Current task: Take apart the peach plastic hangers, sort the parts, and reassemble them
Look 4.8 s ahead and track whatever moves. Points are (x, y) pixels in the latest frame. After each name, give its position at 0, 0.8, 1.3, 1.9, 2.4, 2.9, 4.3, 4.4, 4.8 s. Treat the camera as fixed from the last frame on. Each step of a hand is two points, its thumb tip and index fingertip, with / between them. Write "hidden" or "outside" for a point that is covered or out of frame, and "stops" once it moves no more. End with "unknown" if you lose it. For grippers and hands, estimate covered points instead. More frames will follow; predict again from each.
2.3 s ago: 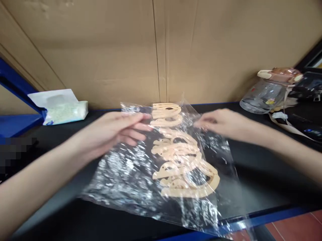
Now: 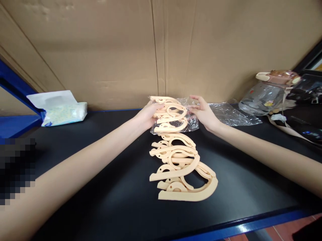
clear plastic bag: (175, 116) (169, 145) (109, 154) (167, 145) (220, 182) (251, 138) (228, 110) stops
bunch of folded peach hangers: (170, 115) (166, 140) (167, 141) (140, 175) stops
peach folding hanger: hidden hidden hidden hidden (160, 133) (160, 133) (172, 119) (173, 115) (196, 102)
left hand: (168, 105)/(168, 99) (148, 115)/(160, 119) (95, 128)/(110, 122) (141, 92)/(152, 98) (203, 135)/(213, 145) (224, 190)/(234, 217) (163, 104)/(163, 112) (166, 98)/(169, 103) (166, 93)/(167, 96)
right hand: (188, 110)/(188, 97) (172, 128)/(170, 120) (174, 139)/(179, 134) (206, 78)/(201, 85) (199, 96)/(197, 105) (220, 98)/(221, 100) (166, 103)/(171, 113) (165, 96)/(172, 107) (173, 91)/(173, 92)

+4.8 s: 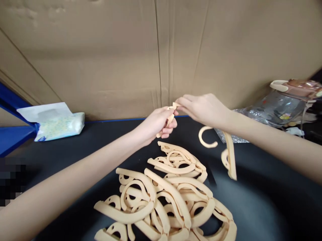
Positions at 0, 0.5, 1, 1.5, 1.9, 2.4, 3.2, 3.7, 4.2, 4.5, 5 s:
peach folding hanger: (214, 131) (184, 114) (162, 103) (166, 117) (149, 127) (167, 108) (216, 115) (176, 109) (171, 115) (173, 122) hidden
peach hanger hook: hidden hidden hidden hidden hidden hidden (177, 124) (170, 124) stops
peach hanger arm: hidden hidden hidden hidden (192, 109) (189, 122) stops
left hand: (173, 109)/(175, 114) (159, 118)/(159, 124) (149, 97)/(163, 114) (174, 119)/(165, 125) (171, 126)/(156, 128) (170, 104)/(172, 104) (174, 115)/(174, 125) (167, 105)/(172, 119) (173, 111)/(173, 118) (174, 115)/(175, 126) (158, 113)/(157, 123)

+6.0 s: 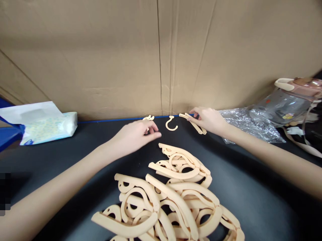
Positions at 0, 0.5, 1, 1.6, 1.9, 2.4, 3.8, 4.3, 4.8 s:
peach folding hanger: (180, 163) (180, 163) (180, 163) (180, 163) (180, 163) (180, 165) (211, 129) (232, 108) (171, 115)
peach hanger arm: (195, 121) (193, 120) (199, 115) (199, 118) (195, 120) (190, 119) (195, 122) stops
left hand: (160, 134)/(155, 132) (163, 145)/(162, 147) (164, 146)/(163, 146) (166, 144)/(165, 143) (166, 144)/(165, 142) (166, 145)/(165, 143) (172, 101)/(170, 116) (152, 119)/(145, 119) (171, 120)/(165, 126)
right hand: (188, 118)/(190, 116) (190, 119)/(189, 117) (208, 120)/(202, 122) (211, 124)/(196, 121) (206, 127)/(189, 122) (194, 124)/(188, 115) (189, 92)/(184, 94) (210, 66)/(202, 69) (199, 105)/(203, 103)

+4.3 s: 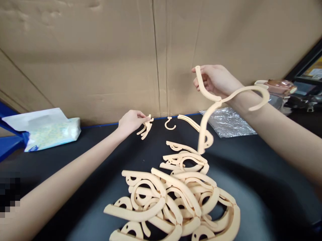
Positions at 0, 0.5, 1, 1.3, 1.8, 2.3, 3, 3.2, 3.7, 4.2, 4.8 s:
peach folding hanger: (219, 104) (170, 111) (177, 108) (180, 111) (167, 116) (173, 117) (195, 104) (194, 111) (221, 117) (201, 107) (186, 113)
left hand: (153, 119)/(146, 120) (171, 117)/(165, 123) (180, 111)/(175, 117) (181, 115)/(175, 118) (175, 115)/(171, 118) (187, 117)/(179, 119) (175, 103)/(174, 114) (178, 104)/(181, 116) (177, 113)/(176, 116) (194, 111)/(196, 125) (184, 110)/(181, 120)
right hand: (199, 72)/(193, 74) (193, 104)/(196, 102) (187, 108)/(181, 111) (184, 107)/(182, 112) (188, 111)/(192, 115) (177, 116)/(168, 114) (188, 102)/(180, 99) (187, 104)/(181, 106) (195, 89)/(192, 98) (205, 80)/(203, 82) (191, 110)/(185, 112)

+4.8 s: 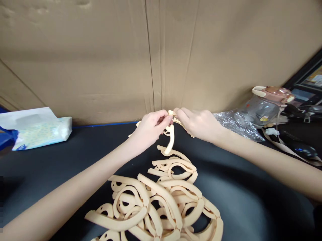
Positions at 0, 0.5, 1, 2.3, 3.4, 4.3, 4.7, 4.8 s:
peach folding hanger: (174, 171) (174, 171) (174, 171) (174, 171) (208, 126) (170, 117) (171, 121) (172, 121)
peach hanger arm: hidden hidden (190, 115) (189, 126) (189, 128) hidden hidden hidden
left hand: (174, 118)/(170, 128) (166, 112)/(165, 120) (164, 122)/(159, 133) (166, 152)/(164, 151) (174, 117)/(176, 125) (179, 118)/(175, 125) (178, 120)/(168, 126) (178, 121)/(168, 127)
right hand: (182, 117)/(177, 118) (170, 113)/(170, 121) (187, 103)/(185, 111) (189, 127)/(187, 126) (184, 101)/(183, 108) (182, 113)/(174, 109) (179, 115)/(174, 116) (182, 112)/(175, 111)

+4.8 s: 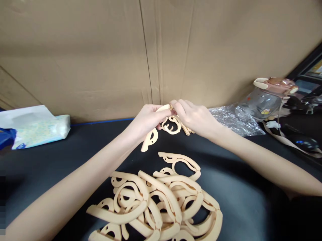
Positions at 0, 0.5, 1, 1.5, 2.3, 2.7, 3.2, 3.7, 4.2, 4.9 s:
peach folding hanger: (170, 115) (166, 125) (169, 123) (181, 105) (231, 121) (173, 109) (170, 117) hidden hidden hidden
peach hanger arm: hidden hidden hidden hidden hidden hidden hidden (201, 106) (204, 110) (196, 120)
left hand: (176, 115)/(166, 122) (179, 117)/(172, 125) (171, 118)/(169, 111) (171, 101)/(168, 108) (169, 111)/(170, 115) (162, 105)/(163, 113) (171, 110)/(171, 114) (166, 114)/(166, 111) (144, 118)/(142, 116) (175, 134)/(174, 124)
right hand: (180, 107)/(173, 106) (186, 111)/(187, 112) (176, 98)/(163, 114) (181, 97)/(179, 99) (188, 93)/(186, 103) (193, 89)/(194, 89) (180, 112)/(178, 114) (196, 90)/(194, 97) (209, 112)/(212, 109) (196, 124)/(196, 123)

